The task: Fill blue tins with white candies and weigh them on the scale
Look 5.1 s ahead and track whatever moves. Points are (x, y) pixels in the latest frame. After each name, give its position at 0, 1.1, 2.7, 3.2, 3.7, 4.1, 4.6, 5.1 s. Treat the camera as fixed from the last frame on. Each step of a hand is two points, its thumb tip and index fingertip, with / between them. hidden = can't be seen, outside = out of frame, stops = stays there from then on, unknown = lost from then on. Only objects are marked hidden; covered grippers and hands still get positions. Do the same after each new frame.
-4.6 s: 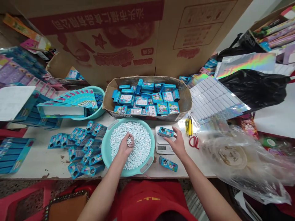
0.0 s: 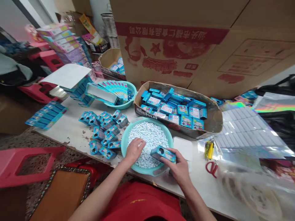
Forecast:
blue candy tin: (164, 155) (190, 147) stops
left hand: (145, 141)/(144, 144) (145, 151)/(143, 146) (123, 161)/(128, 143) unknown
right hand: (163, 156)/(167, 150) (197, 175)/(197, 174) unknown

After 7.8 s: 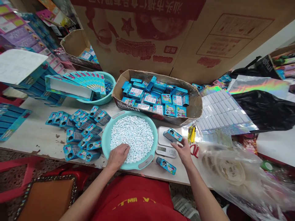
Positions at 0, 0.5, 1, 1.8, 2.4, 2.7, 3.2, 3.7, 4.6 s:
blue candy tin: (173, 136) (173, 136) (173, 136) (173, 136) (173, 136) (173, 135) (173, 136) (173, 136) (161, 140)
left hand: (128, 148)/(129, 149) (129, 147)/(129, 148) (128, 147)/(128, 146) (125, 144)/(125, 139) (127, 148)/(125, 141) (127, 148)/(125, 144) (127, 148)/(127, 144) (127, 148)/(126, 144) (129, 138)/(133, 138)
right hand: (172, 143)/(178, 137) (171, 142)/(176, 137) (170, 141)/(175, 136) (177, 144)/(182, 140) (177, 147)/(182, 141) (171, 139)/(178, 132) (170, 139)/(174, 136) (170, 139)/(174, 135) (161, 144)/(164, 138)

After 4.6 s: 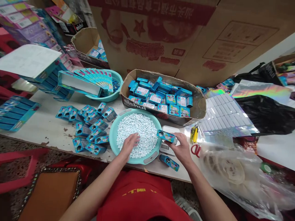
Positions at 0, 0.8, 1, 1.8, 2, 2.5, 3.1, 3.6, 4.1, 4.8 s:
blue candy tin: (166, 136) (160, 137) (175, 134) stops
handful of white candies: hidden (145, 136) (142, 136) (136, 142) (138, 138) hidden hidden hidden hidden hidden
left hand: (137, 133)/(139, 133) (146, 127)/(149, 130) (144, 128)/(145, 129) (137, 136)/(139, 135) (140, 134)/(142, 135) (151, 140)/(150, 139) (172, 129)/(177, 130) (176, 131)/(180, 130) (144, 127)/(142, 130) (150, 131)/(147, 129)
right hand: (167, 140)/(170, 134) (161, 140)/(163, 134) (172, 137)/(176, 135) (184, 152)/(186, 150) (185, 157)/(186, 155) (184, 159)/(184, 158) (189, 162)/(188, 162) (188, 161)/(187, 161) (190, 166)/(188, 165) (189, 163)/(188, 162)

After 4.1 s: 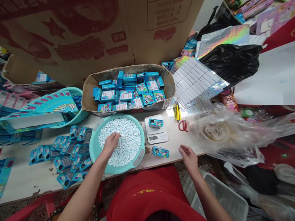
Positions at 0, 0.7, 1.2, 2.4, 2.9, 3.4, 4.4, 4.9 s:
blue candy tin: (156, 123) (156, 123) (147, 126) (16, 185) (46, 177) stops
blue candy tin: (160, 152) (160, 152) (160, 152) (160, 152) (164, 143) (156, 125) (156, 124) (132, 135)
left hand: (121, 134)/(121, 137) (130, 134)/(128, 133) (128, 120)/(136, 121) (26, 183)/(9, 191) (76, 156)/(71, 154) (130, 144)/(129, 141) (123, 141)/(125, 140) (114, 130)/(119, 129)
right hand: (179, 147)/(180, 146) (178, 146)/(179, 143) (145, 128)/(146, 121) (157, 154)/(162, 137) (162, 146)/(166, 140) (165, 128)/(167, 124) (154, 128)/(158, 124) (131, 137)/(132, 131)

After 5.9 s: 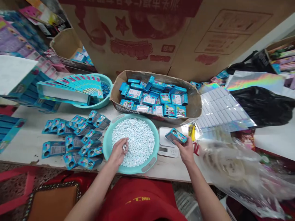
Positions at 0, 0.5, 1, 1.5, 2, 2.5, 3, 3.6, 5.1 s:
blue candy tin: (177, 137) (173, 136) (173, 136) (173, 136) (163, 141) (154, 143) (173, 137) (172, 136) (154, 143)
handful of white candies: (125, 147) (132, 148) (135, 144) hidden hidden hidden hidden hidden hidden
left hand: (128, 138)/(128, 139) (136, 140)/(135, 140) (140, 137)/(138, 136) (141, 139)/(139, 137) (145, 141)/(147, 141) (149, 139)/(155, 139) (133, 153)/(135, 151) (135, 153)/(136, 153) (140, 147)/(142, 143)
right hand: (174, 140)/(182, 137) (178, 147)/(184, 142) (183, 156)/(184, 155) (177, 146)/(182, 141) (165, 145)/(167, 139) (157, 148)/(158, 142) (174, 139)/(177, 135) (184, 161)/(186, 158) (160, 150)/(160, 141)

